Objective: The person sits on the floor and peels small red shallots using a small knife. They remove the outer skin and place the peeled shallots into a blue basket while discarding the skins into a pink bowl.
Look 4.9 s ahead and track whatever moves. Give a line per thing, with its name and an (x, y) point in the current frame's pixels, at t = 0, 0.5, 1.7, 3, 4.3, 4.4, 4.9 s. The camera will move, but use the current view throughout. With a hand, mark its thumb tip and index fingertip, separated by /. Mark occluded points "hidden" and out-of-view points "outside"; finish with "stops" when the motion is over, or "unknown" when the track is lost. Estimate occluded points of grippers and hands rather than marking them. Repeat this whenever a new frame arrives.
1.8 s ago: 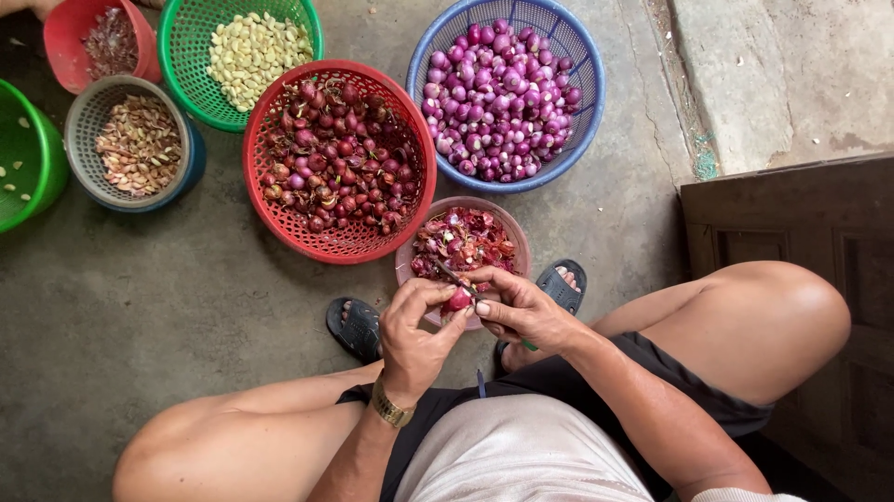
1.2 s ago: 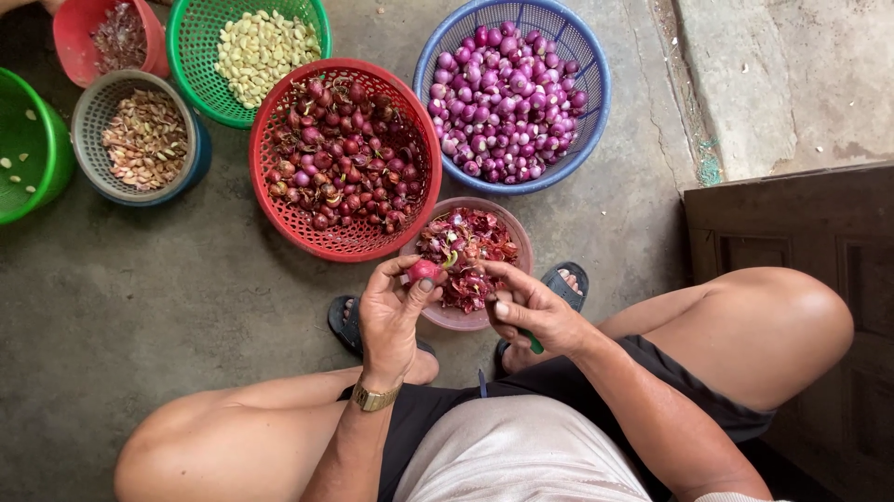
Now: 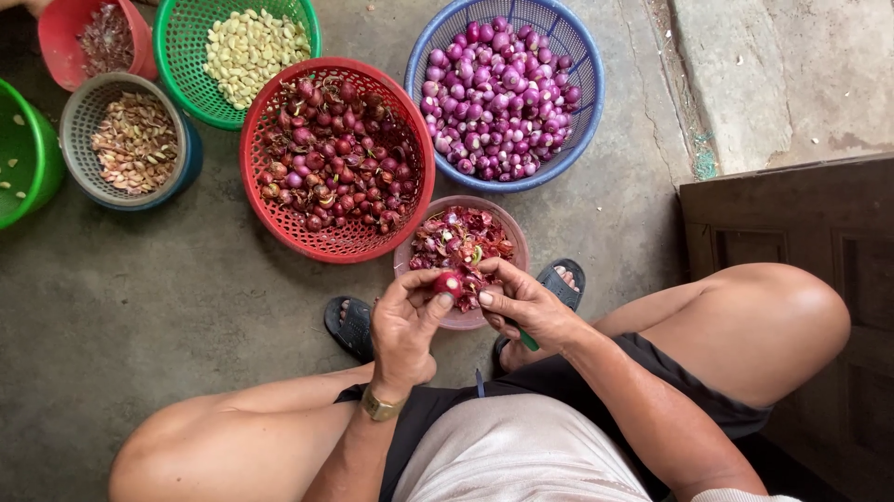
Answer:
left hand: (454, 294)/(443, 273) (442, 288)/(432, 264) (457, 297)/(445, 272) (451, 294)/(445, 267) (463, 302)/(427, 284) stops
right hand: (483, 294)/(473, 267) (489, 308)/(463, 263) (486, 318)/(461, 272) (491, 299)/(470, 264) (484, 323)/(455, 268) (485, 321)/(456, 272) (486, 316)/(463, 278)

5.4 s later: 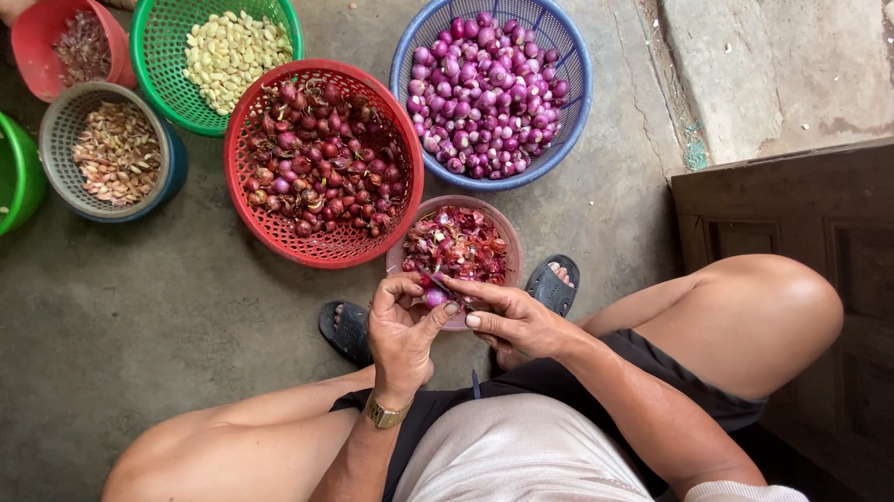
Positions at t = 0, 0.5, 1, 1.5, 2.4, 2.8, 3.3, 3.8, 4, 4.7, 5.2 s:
small green-handled knife: (471, 308) (486, 299) (478, 315) (476, 315) (487, 286) (480, 312) (484, 285) (481, 299) (479, 312) (482, 311) (472, 296)
small red shallot: (434, 297) (435, 282) (436, 294) (437, 288) (424, 277) (433, 279) (436, 231) hidden hidden hidden hidden
left hand: (455, 303)/(416, 293) (433, 297)/(423, 268) (453, 307)/(429, 280) (441, 301)/(430, 275) (417, 282)/(415, 262) (433, 285)/(413, 282) (425, 228)/(428, 226) (333, 207)/(336, 217) (345, 212)/(347, 210) (346, 229)/(346, 232) (404, 254)/(404, 233)
right hand: (472, 319)/(447, 279) (482, 306)/(457, 251) (476, 318)/(446, 278) (476, 321)/(448, 268) (482, 282)/(469, 237) (470, 314)/(455, 259) (483, 268)/(468, 243) (452, 307)/(459, 249) (460, 304)/(445, 264) (462, 305)/(447, 262) (474, 295)/(451, 261)

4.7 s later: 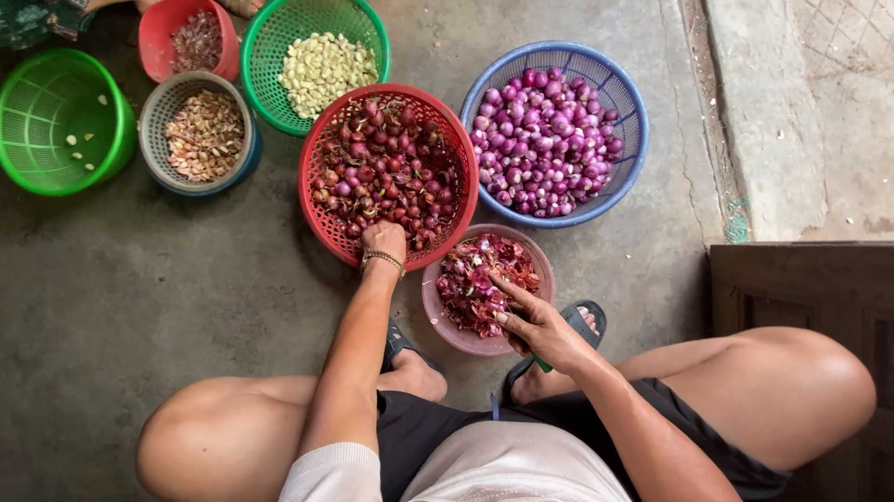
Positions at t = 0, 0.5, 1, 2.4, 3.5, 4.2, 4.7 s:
small green-handled knife: (518, 326) (515, 308) (519, 311) (516, 317) (507, 316) (521, 318) (521, 326)
small red shallot: hidden (463, 260) (471, 287) (478, 297) (480, 305) (484, 291) (485, 296)
left hand: (392, 235)/(390, 238) (458, 258)/(459, 240) (468, 291)/(470, 271) (468, 291)/(478, 285) (495, 308)/(481, 302) (478, 295)/(481, 275) (487, 301)/(480, 283)
right hand: (501, 316)/(492, 275) (517, 307)/(500, 273) (525, 315)/(504, 276) (517, 324)/(505, 292) (508, 328)/(492, 292) (522, 323)/(510, 294) (516, 333)/(494, 278)

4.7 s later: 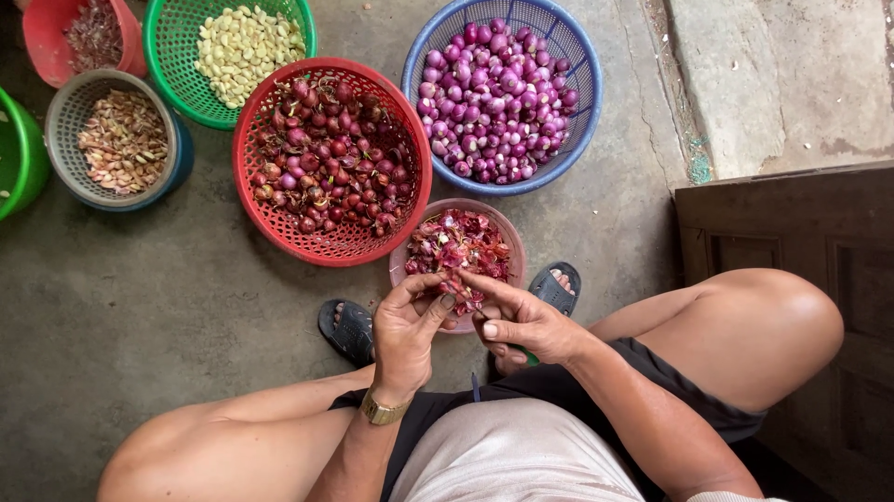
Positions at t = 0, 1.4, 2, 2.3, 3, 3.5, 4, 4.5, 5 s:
small green-handled knife: (490, 319) (485, 318) (484, 314) (487, 307) (499, 276) (502, 289) (490, 309) (486, 314) (483, 318)
small red shallot: (450, 290) (455, 294) (454, 291) (453, 291) (451, 246) hidden hidden hidden hidden
small red shallot: hidden hidden hidden hidden hidden hidden (327, 203) (436, 274) (436, 289)
left hand: (452, 296)/(443, 277) (453, 299)/(444, 280) (451, 296)/(443, 276) (448, 296)/(447, 280) (441, 242)/(438, 237) (312, 219)/(317, 219) (329, 204)/(330, 198) (442, 288)/(436, 260) (444, 295)/(432, 273)
right hand: (486, 328)/(456, 271) (484, 321)/(462, 281) (485, 320)/(460, 275) (489, 312)/(465, 270) (498, 266)/(490, 235) (481, 284)/(477, 239) (473, 297)/(455, 261) (482, 308)/(455, 264) (483, 317)/(454, 277)

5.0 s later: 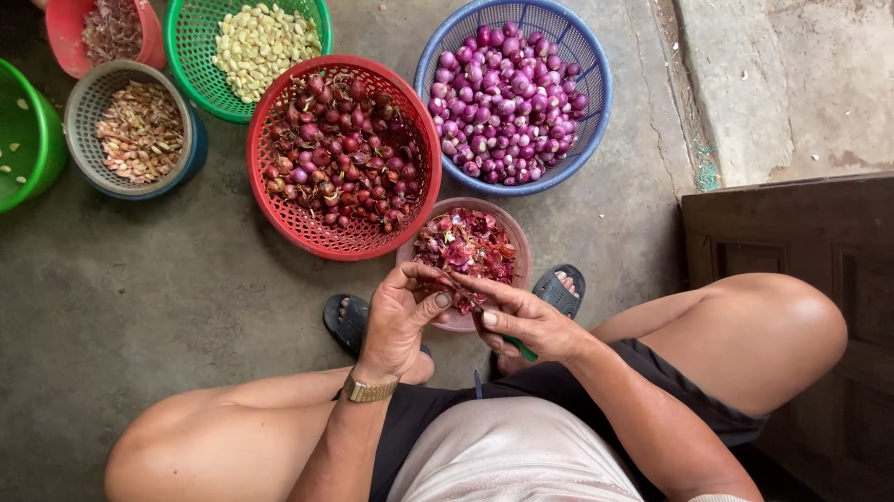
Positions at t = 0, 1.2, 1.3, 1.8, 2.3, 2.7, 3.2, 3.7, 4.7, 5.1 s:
small green-handled knife: (487, 317) (481, 310) (481, 306) (494, 312) (505, 306) (498, 306) (489, 308) (480, 305) (500, 308) (479, 308)
left hand: (449, 293)/(437, 272) (457, 300)/(444, 286) (467, 303)/(452, 288) (461, 296)/(455, 277) (451, 296)/(438, 266) (452, 292)/(444, 270) (454, 292)/(445, 272) (469, 304)/(454, 292) (446, 295)/(439, 269) (460, 304)/(443, 283)
right hand: (487, 316)/(460, 276) (486, 327)/(463, 282) (488, 323)/(469, 282) (486, 314)/(468, 283) (493, 305)/(476, 248) (492, 308)/(473, 263) (490, 325)/(467, 268) (486, 321)/(464, 286) (489, 316)/(469, 255) (484, 324)/(459, 282)

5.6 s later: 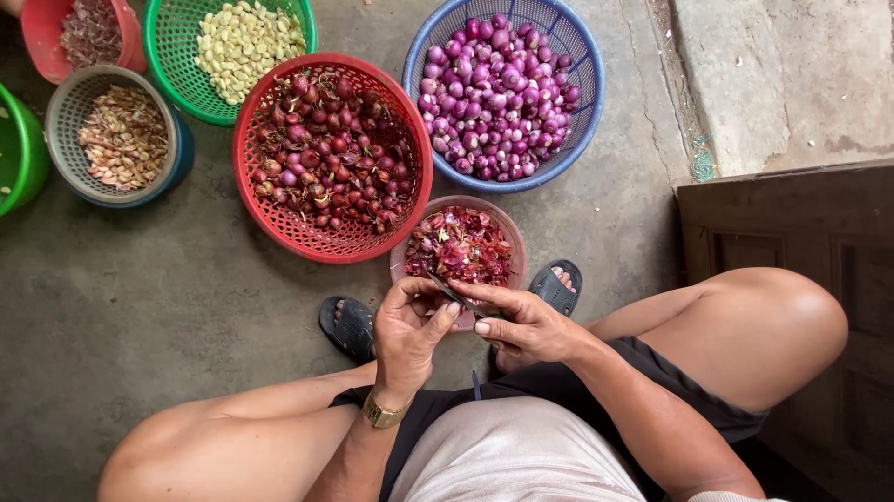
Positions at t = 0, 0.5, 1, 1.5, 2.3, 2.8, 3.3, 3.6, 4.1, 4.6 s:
small green-handled knife: (475, 310) (496, 311) (492, 318) (499, 312) (495, 296) (490, 298) (490, 309) (489, 313) (475, 310) (477, 302)
small red shallot: (443, 301) (452, 293) (449, 294) (456, 291) (454, 217) hidden hidden hidden hidden hidden
small red shallot: hidden hidden hidden hidden hidden hidden (373, 211) (437, 273) (437, 291) (452, 295)
left hand: (458, 305)/(439, 288) (455, 306)/(446, 277) (455, 302)/(446, 277) (448, 298)/(446, 277) (438, 218)/(447, 205) (327, 227)/(324, 221) (373, 213)/(368, 203) (441, 285)/(433, 262) (452, 299)/(438, 286) (463, 303)/(451, 293)
right hand: (483, 331)/(457, 288) (490, 319)/(464, 265) (489, 328)/(458, 269) (489, 305)/(468, 264) (488, 281)/(472, 252) (460, 312)/(465, 251) (473, 293)/(452, 262) (481, 311)/(455, 263) (477, 328)/(452, 279) (478, 312)/(460, 280)

